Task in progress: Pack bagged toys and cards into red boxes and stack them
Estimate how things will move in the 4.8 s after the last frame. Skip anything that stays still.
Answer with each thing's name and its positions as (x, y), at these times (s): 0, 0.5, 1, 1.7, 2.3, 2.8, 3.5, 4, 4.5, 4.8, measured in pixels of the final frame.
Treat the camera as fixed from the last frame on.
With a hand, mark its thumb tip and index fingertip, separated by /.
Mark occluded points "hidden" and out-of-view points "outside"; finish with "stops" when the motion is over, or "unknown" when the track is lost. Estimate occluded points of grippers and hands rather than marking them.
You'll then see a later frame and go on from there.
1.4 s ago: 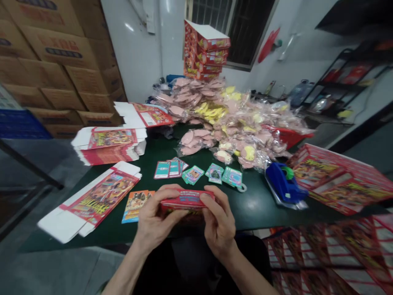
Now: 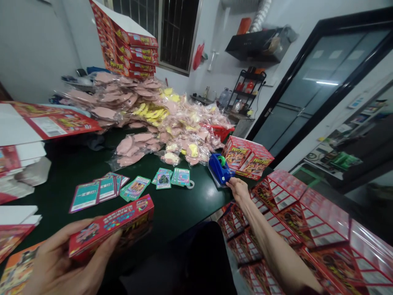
red printed toy box: (114, 229) (99, 243) (94, 245) (112, 229) (238, 154) (243, 156) hidden hidden hidden hidden
red printed toy box: (11, 234) (11, 234) (11, 234) (11, 234) (11, 234) (11, 234) (11, 234) outside hidden hidden
left hand: (121, 228)/(97, 222) (117, 229)/(92, 224) (117, 235)/(92, 228) (113, 227)/(120, 213) unknown

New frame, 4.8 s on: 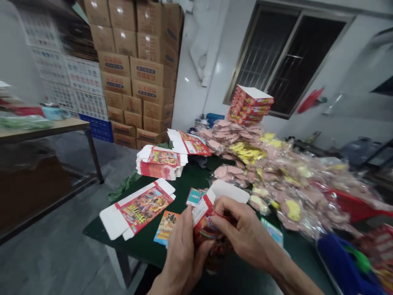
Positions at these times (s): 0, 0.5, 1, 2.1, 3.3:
red printed toy box: (212, 221) (231, 227) (237, 232) (254, 235) (254, 244)
left hand: (205, 240)/(193, 209) (220, 226)/(215, 216) (216, 230)/(203, 199) (219, 219)/(229, 219) (232, 240)/(240, 230)
right hand: (213, 215)/(223, 225) (256, 218)/(268, 213) (246, 234)/(252, 220) (264, 233)/(256, 225) (256, 245)/(254, 231)

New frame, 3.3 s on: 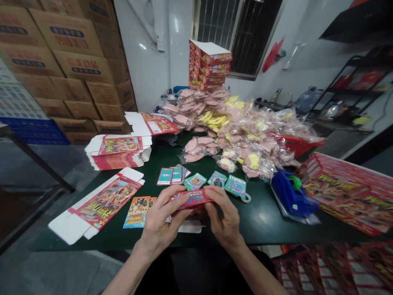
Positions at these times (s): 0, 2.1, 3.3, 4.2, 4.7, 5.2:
red printed toy box: (192, 206) (193, 206) (192, 207) (182, 199) (145, 196) hidden
pink toy in clear bag: hidden hidden hidden (185, 135) (189, 145) (207, 141)
left hand: (185, 207)/(190, 197) (183, 202)/(173, 182) (184, 211)/(198, 198) (175, 221)/(172, 196) (140, 178)/(137, 174) unknown
right hand: (208, 204)/(204, 193) (308, 208)/(309, 211) (192, 204)/(192, 221) (183, 194)/(178, 191) (192, 143)/(189, 141) (215, 136)/(212, 136)

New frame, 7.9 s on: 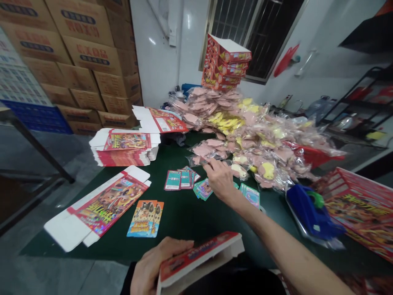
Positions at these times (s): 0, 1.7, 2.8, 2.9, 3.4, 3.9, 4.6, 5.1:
red printed toy box: hidden (203, 243) (213, 246) (214, 241) (227, 240) (228, 242) (229, 244) (222, 243)
right hand: (205, 171)/(201, 168) (313, 186)/(310, 171) (238, 249)/(235, 241) (254, 246)/(271, 237) (250, 239)/(244, 227) (262, 245)/(258, 241) (254, 247)/(246, 235) (244, 254)/(243, 235)

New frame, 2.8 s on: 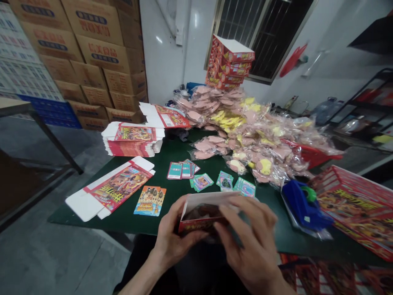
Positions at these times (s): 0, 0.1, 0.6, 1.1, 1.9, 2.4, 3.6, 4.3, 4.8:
red printed toy box: (206, 215) (207, 213) (218, 213) (218, 212) (218, 213) (213, 213) (203, 197) (205, 197) (214, 203)
left hand: (205, 230)/(192, 197) (200, 224)/(181, 192) (196, 206)/(204, 199) (200, 200)/(200, 200) (205, 204)/(207, 201) (203, 210)/(205, 205) (206, 201)/(194, 182) (208, 198)/(197, 184) (208, 202)/(203, 190)
right hand: (225, 217)/(223, 209) (239, 217)/(252, 206) (238, 215)/(233, 204) (247, 217)/(243, 212) (239, 217)/(233, 207) (232, 225)/(230, 208) (332, 199)/(328, 200) unknown

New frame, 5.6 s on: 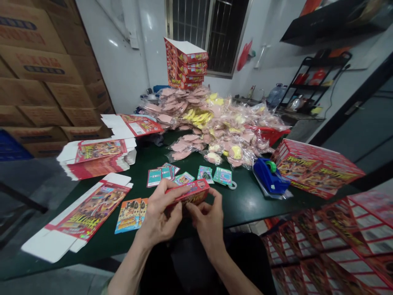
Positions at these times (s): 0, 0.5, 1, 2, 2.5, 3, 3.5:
red printed toy box: (192, 195) (227, 214) (373, 167) (327, 166) (323, 159) (313, 164) (313, 164)
left hand: (184, 199)/(193, 187) (212, 215)/(227, 203) (304, 189)/(308, 182) (305, 174)/(299, 168) (316, 157)/(322, 140) (306, 154)/(315, 144) (313, 161)/(319, 152)
right hand: (188, 203)/(202, 192) (238, 220)/(229, 200) outside (348, 162)/(342, 154) (337, 157)/(336, 150) (315, 188)/(310, 177) (316, 189)/(314, 179)

